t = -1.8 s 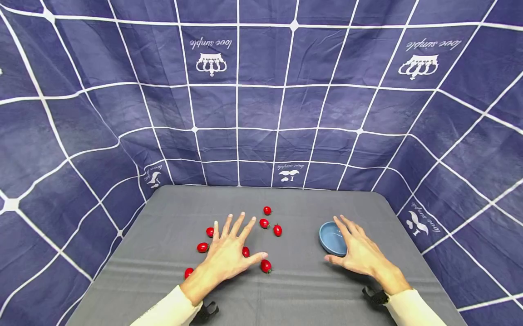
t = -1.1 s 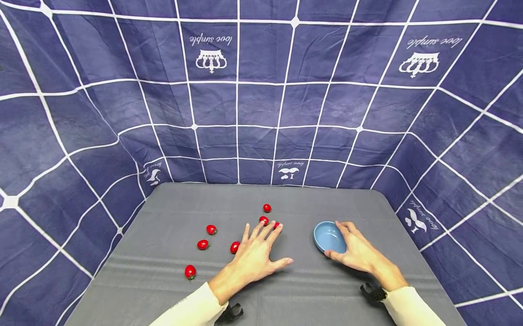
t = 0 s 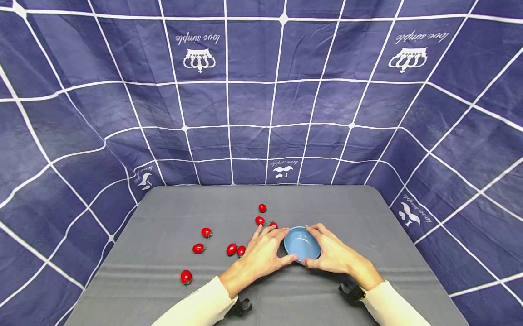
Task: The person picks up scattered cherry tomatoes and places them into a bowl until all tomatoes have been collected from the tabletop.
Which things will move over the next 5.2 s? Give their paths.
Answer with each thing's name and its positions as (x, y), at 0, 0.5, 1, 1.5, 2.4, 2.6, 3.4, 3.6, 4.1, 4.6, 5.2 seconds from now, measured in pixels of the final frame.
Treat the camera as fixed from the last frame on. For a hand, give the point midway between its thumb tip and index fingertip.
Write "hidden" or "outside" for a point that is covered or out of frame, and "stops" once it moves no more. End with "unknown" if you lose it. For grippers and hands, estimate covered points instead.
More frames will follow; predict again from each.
small blue bowl: (302, 245) (289, 250) stops
red cherry tomato: (262, 263) (262, 263) (262, 263) (262, 263) (262, 262) (261, 258) (265, 243) (271, 239) (277, 237) (293, 253) (293, 253)
left hand: (290, 247) (277, 254) (270, 257) (261, 268) (259, 268) (258, 264) (264, 250) (269, 245) (276, 242) (272, 240) (248, 243)
right hand: (303, 247) (289, 252) (284, 253) stops

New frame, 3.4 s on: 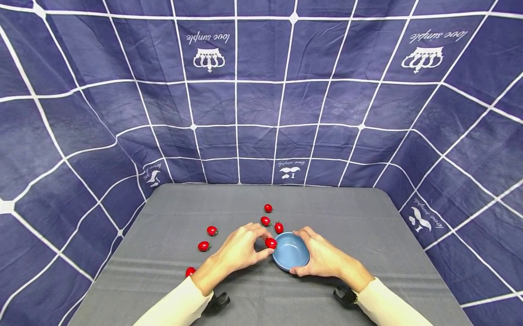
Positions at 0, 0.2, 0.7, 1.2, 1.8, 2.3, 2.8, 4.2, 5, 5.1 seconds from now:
red cherry tomato: (270, 244) (276, 240) (283, 238) (298, 255) stops
red cherry tomato: (190, 273) (190, 273) (190, 273) (190, 273) hidden hidden hidden (196, 268) (212, 255) (215, 253)
left hand: (269, 250) (274, 246) (281, 243) (277, 241) (253, 243) (227, 250) (210, 263) (197, 276) (212, 262) (215, 259)

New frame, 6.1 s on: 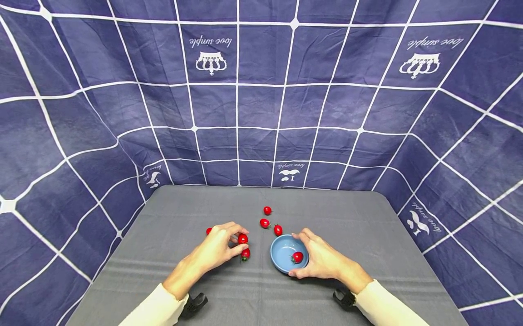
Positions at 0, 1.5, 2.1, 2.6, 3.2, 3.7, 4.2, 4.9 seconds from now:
red cherry tomato: (243, 239) (278, 242) (284, 258) stops
left hand: (244, 244) (280, 247) (277, 246) (264, 249) (247, 257) stops

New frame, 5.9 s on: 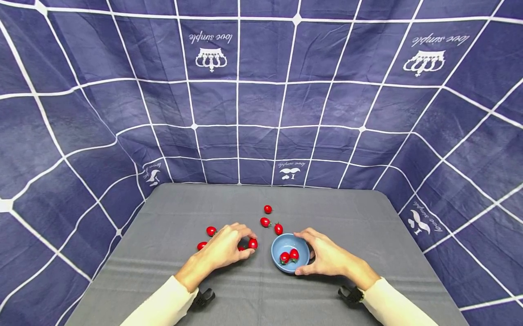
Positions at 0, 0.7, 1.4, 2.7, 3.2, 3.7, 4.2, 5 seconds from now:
red cherry tomato: (253, 244) (260, 239) (279, 236) (291, 246) stops
left hand: (250, 248) (260, 243) (278, 241) (285, 239) (277, 240) (263, 242) (253, 248) (242, 260)

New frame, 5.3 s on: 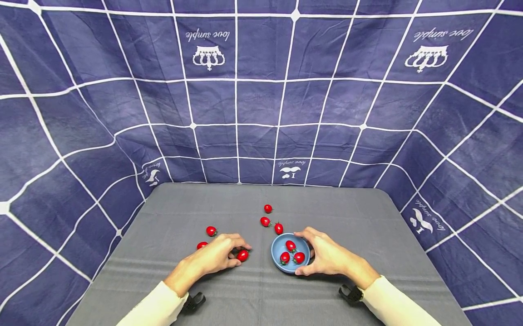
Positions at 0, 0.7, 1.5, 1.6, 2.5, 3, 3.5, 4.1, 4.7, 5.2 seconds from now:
red cherry tomato: (243, 255) (243, 255) (246, 251) (247, 249) (257, 240) (266, 237) (274, 237) (280, 237) (282, 250) (282, 250)
left hand: (242, 260) (241, 261) (244, 256) (246, 254) (258, 247) (267, 242) (276, 242) (281, 243) (281, 243) (275, 243)

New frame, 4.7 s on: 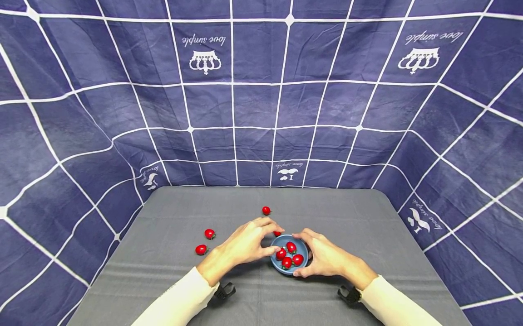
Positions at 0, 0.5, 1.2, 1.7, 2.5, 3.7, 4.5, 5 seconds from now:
red cherry tomato: (201, 249) (201, 249) (201, 249) (201, 249) (201, 249) (204, 248) (212, 242) (219, 239)
left hand: (278, 244) (273, 244) (249, 241) (231, 243) (207, 252) (202, 254) (212, 247) (220, 242)

